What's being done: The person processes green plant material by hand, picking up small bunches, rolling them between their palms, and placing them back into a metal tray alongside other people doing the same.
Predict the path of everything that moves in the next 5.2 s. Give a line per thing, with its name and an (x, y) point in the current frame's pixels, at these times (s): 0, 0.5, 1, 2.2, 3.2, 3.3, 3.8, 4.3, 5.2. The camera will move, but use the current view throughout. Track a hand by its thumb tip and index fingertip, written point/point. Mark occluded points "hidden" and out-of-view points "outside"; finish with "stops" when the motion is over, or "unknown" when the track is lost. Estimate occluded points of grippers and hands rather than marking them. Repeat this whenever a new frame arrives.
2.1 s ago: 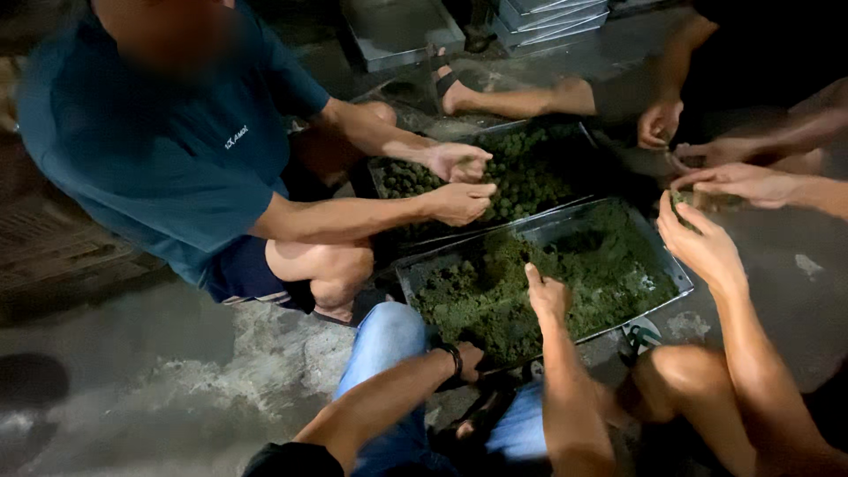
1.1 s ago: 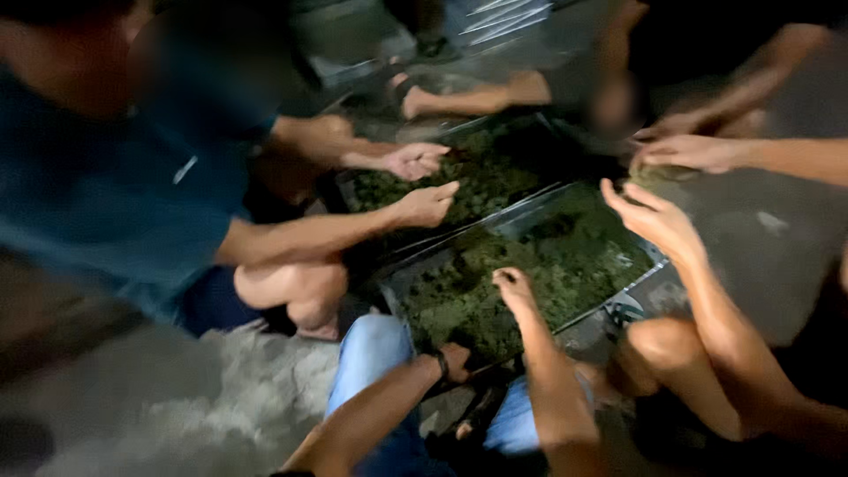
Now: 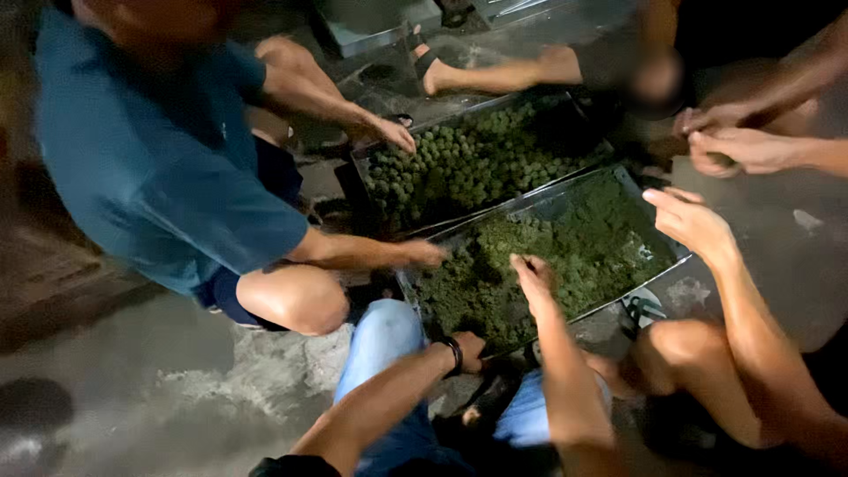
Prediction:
left hand: (476, 364)/(464, 360) (469, 357)/(462, 355) (467, 359)/(461, 349) (469, 359)/(465, 344) (470, 364)/(465, 352) (470, 364)/(466, 353) (471, 363)/(468, 355) (457, 365)/(456, 361) (462, 370)/(455, 361)
right hand: (515, 257)/(516, 263) (516, 250)/(515, 265) (526, 256)/(521, 259) (513, 249)/(514, 274) (514, 255)/(516, 277) (508, 261)/(513, 286) (498, 273)/(509, 294) (551, 226)/(550, 224) (493, 283)/(493, 272)

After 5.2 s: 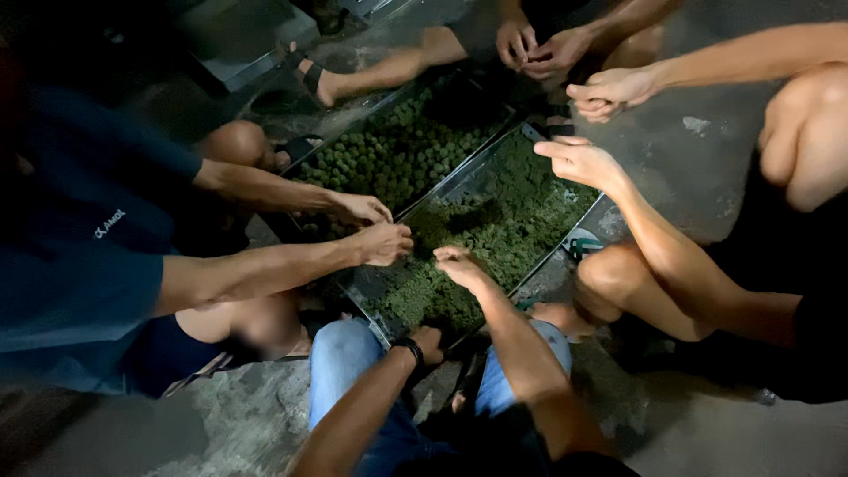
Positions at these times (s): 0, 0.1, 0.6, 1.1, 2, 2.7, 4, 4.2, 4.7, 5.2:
left hand: (439, 353)/(431, 348) (438, 353)/(431, 347) (438, 353)/(432, 346) (440, 353)/(432, 347) (440, 349)/(429, 342) (435, 289)/(442, 293) (434, 282)/(443, 278) (432, 292)/(444, 280) (473, 299)/(470, 259) (524, 317)/(530, 267)
right hand: (439, 264)/(437, 254) (446, 261)/(439, 251) (443, 248)/(448, 248) (437, 267)/(459, 272) (444, 275)/(448, 274) (420, 275)/(422, 262) (428, 280)/(442, 266) (437, 267)/(451, 257) (423, 296)/(441, 283) (420, 309)/(434, 298)

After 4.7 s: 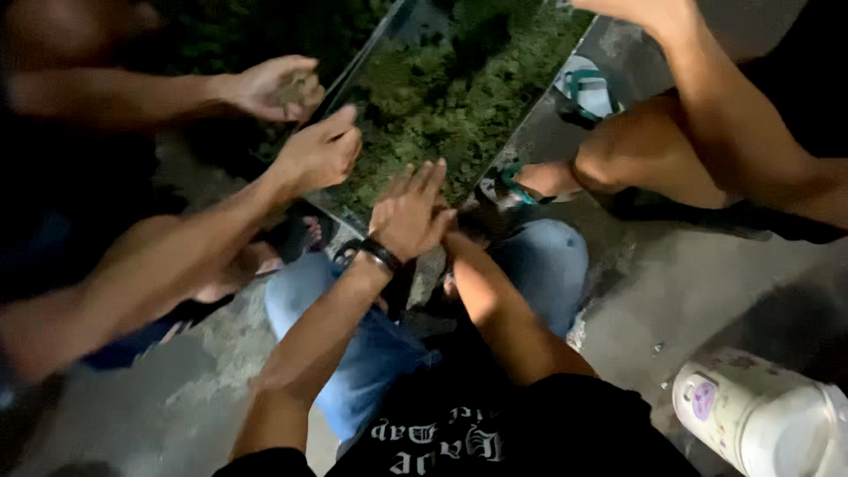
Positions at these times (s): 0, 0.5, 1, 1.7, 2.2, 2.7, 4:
left hand: (448, 216)/(437, 163) (513, 248)/(518, 180) (491, 313)/(485, 218) (472, 385)/(453, 291) (468, 359)/(470, 283) (468, 341)/(465, 260) (429, 227)/(423, 188)
right hand: (390, 198)/(407, 175) (389, 214)/(403, 193) (397, 214)/(410, 195) (392, 219)/(402, 200) (391, 226)/(400, 209) (389, 220)/(397, 205) (424, 151)/(431, 137)

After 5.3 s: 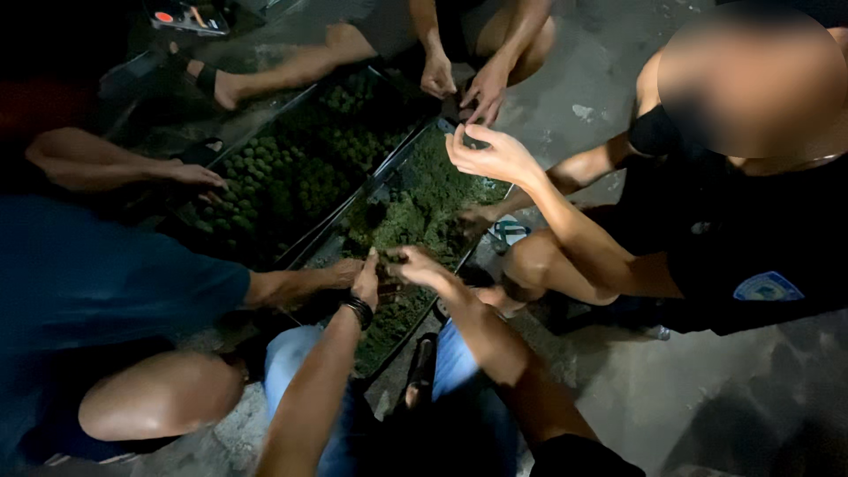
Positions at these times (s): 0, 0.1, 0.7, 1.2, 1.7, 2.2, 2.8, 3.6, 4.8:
small clump of green plant material: (388, 265) (391, 265) (391, 274) (371, 263) (377, 271) (372, 262) (372, 261) (379, 268) (369, 259)
left hand: (373, 249)/(369, 259) (379, 250)/(393, 260) (382, 252)/(382, 282) (356, 242)/(370, 255) (359, 230)/(369, 256) (362, 238)/(371, 251) (350, 231)/(366, 260) (361, 244)/(372, 256) (335, 223)/(347, 250)
right hand: (388, 269)/(390, 255) (386, 275)/(394, 252) (385, 277)/(387, 270) (388, 247)/(381, 245) (388, 226)/(399, 260) (388, 251)/(384, 248) (402, 232)/(408, 242) (402, 246)/(394, 248) (388, 241)/(381, 246)

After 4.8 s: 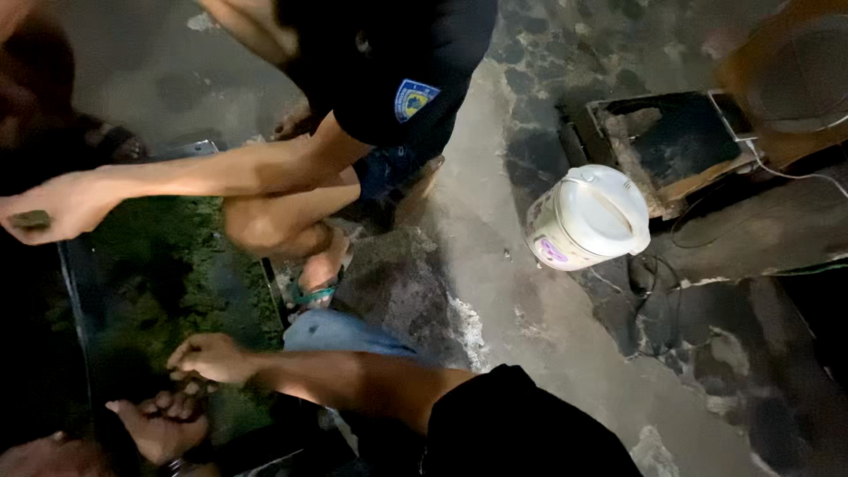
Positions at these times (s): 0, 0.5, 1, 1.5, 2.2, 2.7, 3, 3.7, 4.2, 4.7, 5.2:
small clump of green plant material: (183, 388) (178, 381) (155, 378) (160, 396) (173, 380) (170, 407) (178, 408) (176, 428) (178, 406) (195, 386) (209, 387)
left hand: (101, 412)/(151, 410) (114, 403)/(165, 394) (92, 399)/(124, 393) (82, 411)/(122, 404) (117, 380)/(151, 383) (103, 407)/(153, 422) (123, 422)/(156, 417) (118, 427)/(159, 424) (130, 419)/(163, 410) (110, 427)/(159, 427) (132, 411)/(177, 414)
right hand: (171, 362)/(176, 367) (168, 345)/(172, 365) (152, 340)/(185, 375) (140, 362)/(198, 369) (167, 336)/(172, 346) (144, 370)/(183, 386) (168, 364)/(178, 370) (167, 365)/(188, 376) (167, 361)/(166, 377) (172, 359)/(187, 372) (178, 350)/(201, 361)

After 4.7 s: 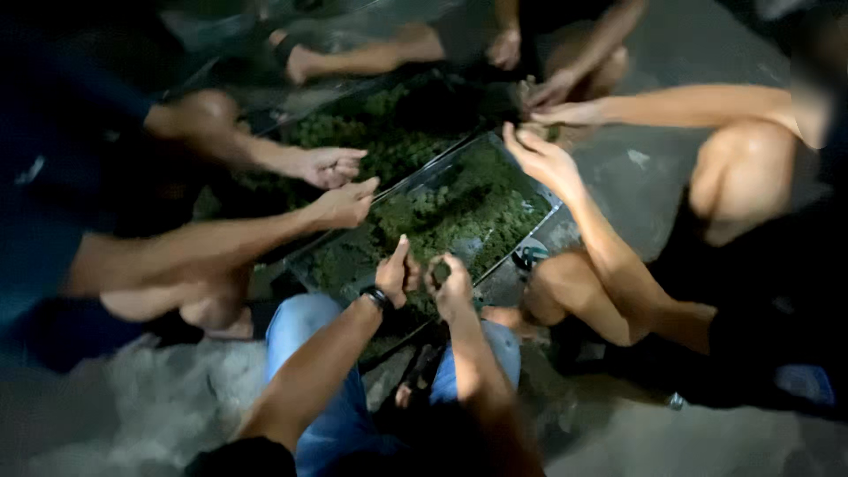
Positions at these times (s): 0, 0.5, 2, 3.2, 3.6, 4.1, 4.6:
small clump of green plant material: (436, 273) (432, 281) (427, 274) (430, 270) (425, 257) (423, 254) (432, 264)
left hand: (404, 236)/(408, 264) (408, 242)/(413, 270) (402, 237)/(406, 262) (418, 238)/(424, 252) (415, 226)/(424, 236) (407, 221)/(410, 243) (422, 237)/(421, 235)
right hand: (447, 250)/(438, 263) (449, 250)/(443, 267) (450, 248)/(445, 266) (462, 245)/(455, 265) (468, 235)/(457, 237) (458, 237)/(451, 239) (446, 249)/(426, 249)

